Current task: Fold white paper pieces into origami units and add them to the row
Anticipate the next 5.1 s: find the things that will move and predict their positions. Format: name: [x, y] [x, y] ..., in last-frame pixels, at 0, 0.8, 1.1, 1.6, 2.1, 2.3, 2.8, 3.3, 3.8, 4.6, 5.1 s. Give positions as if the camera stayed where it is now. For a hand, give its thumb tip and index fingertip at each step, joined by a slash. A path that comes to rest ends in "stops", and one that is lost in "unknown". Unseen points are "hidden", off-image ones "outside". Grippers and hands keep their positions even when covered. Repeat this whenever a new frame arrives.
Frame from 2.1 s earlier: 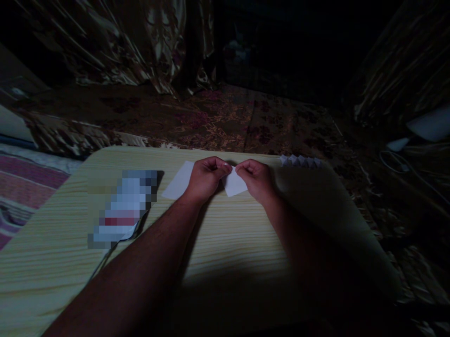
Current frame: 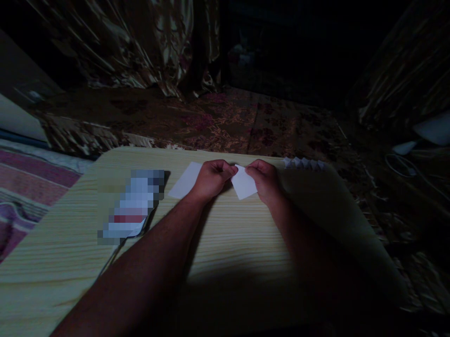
folded white paper piece: [243, 183] [244, 180] [244, 178] [232, 174] [233, 176] [233, 177] [231, 180] [233, 182] [231, 187] [232, 186] [234, 164]
left hand: [239, 170]/[232, 176] [239, 168]/[233, 176] [239, 166]/[233, 175] [235, 166]/[230, 168] [239, 169]/[234, 173] [238, 169]/[234, 172] [234, 169]/[232, 170] [237, 169]/[234, 171] [236, 173]/[234, 175] [238, 171]/[233, 175] [233, 165]/[230, 164]
right hand: [246, 168]/[248, 171] [248, 167]/[250, 169] [250, 165]/[251, 167] [239, 171]/[241, 174] [239, 170]/[242, 176] [239, 171]/[243, 176] [237, 173]/[241, 178] [239, 174]/[243, 178] [238, 175]/[242, 179] [240, 177]/[244, 180] [244, 170]/[250, 175]

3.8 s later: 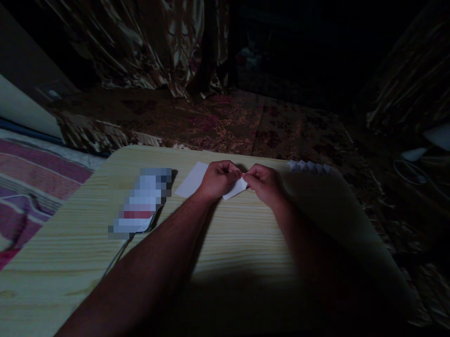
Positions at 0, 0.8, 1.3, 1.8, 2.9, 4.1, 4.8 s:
folded white paper piece: [236, 187] [237, 187] [240, 165] [245, 171] [245, 172] [244, 176] [241, 177]
left hand: [242, 174]/[239, 176] [243, 172]/[238, 176] [239, 166]/[236, 164] [241, 172]/[241, 163] [237, 169]/[239, 163] [241, 168]/[239, 164] [242, 169]/[242, 155]
right hand: [244, 176]/[247, 180] [245, 178]/[249, 181] [250, 171]/[255, 176] [247, 172]/[246, 175] [248, 173]/[241, 171] stops

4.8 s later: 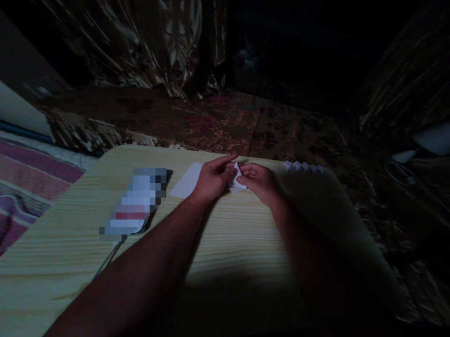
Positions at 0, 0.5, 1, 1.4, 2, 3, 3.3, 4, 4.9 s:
left hand: [238, 170]/[238, 156] [244, 177]/[241, 163] [244, 172]/[241, 167] [242, 172]/[241, 167] stops
right hand: [237, 178]/[239, 171] [245, 169]/[244, 168] [243, 171]/[245, 170] [242, 171]/[245, 171] [241, 171]/[244, 171] [245, 169]/[248, 174] [248, 167]/[252, 173] [259, 161]/[259, 166] [252, 165]/[254, 167]

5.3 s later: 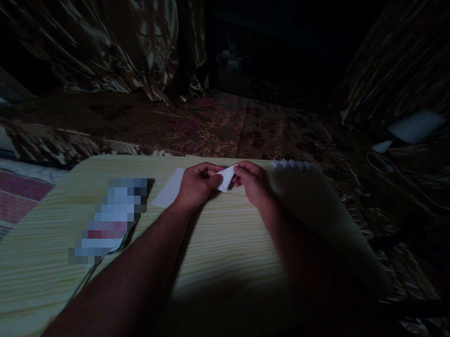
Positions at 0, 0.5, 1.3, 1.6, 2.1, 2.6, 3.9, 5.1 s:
right hand: [235, 168]/[234, 169] [230, 175]/[232, 176] [231, 172]/[230, 174] [231, 171]/[231, 173] [227, 173]/[234, 177] [226, 173]/[230, 178] [222, 178]/[227, 184] [226, 179]/[229, 179]

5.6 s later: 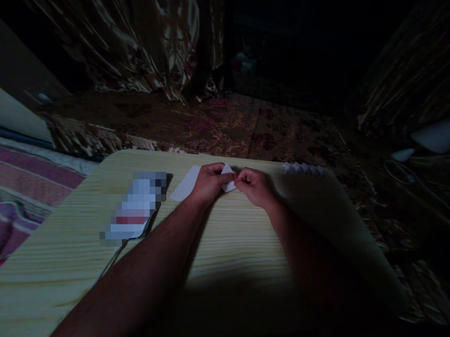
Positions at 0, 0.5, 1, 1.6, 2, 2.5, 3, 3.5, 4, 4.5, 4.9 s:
folded white paper piece: [229, 178] [228, 180] [235, 182] [225, 173] [231, 177] [232, 174] [238, 169] [239, 176] stops
left hand: [235, 176]/[233, 174] [221, 162]/[223, 164] [239, 176]/[235, 178] [226, 166]/[222, 169] [233, 171]/[231, 171] [220, 160]/[224, 161] [239, 176]/[236, 167] [238, 177]/[240, 168] [236, 174]/[239, 169] [239, 172]/[238, 173] [237, 172]/[236, 170]
right hand: [237, 183]/[239, 185] [237, 186]/[240, 187] [241, 179]/[241, 181] [243, 180]/[243, 181] [241, 180]/[240, 180] [243, 178]/[243, 180] [243, 174]/[244, 175] [242, 173]/[244, 176] [243, 174]/[242, 172] [243, 175]/[240, 173] [246, 173]/[247, 169]

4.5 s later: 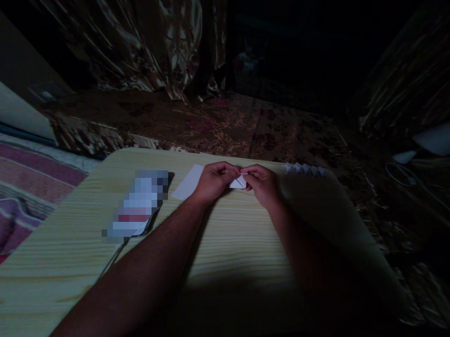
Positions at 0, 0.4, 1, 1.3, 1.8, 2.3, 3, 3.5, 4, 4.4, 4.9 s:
left hand: [240, 172]/[239, 173] [238, 171]/[238, 169] [236, 171]/[233, 168] [239, 174]/[238, 163] [240, 175]/[237, 167] [240, 173]/[235, 166] [240, 173]/[236, 169] stops

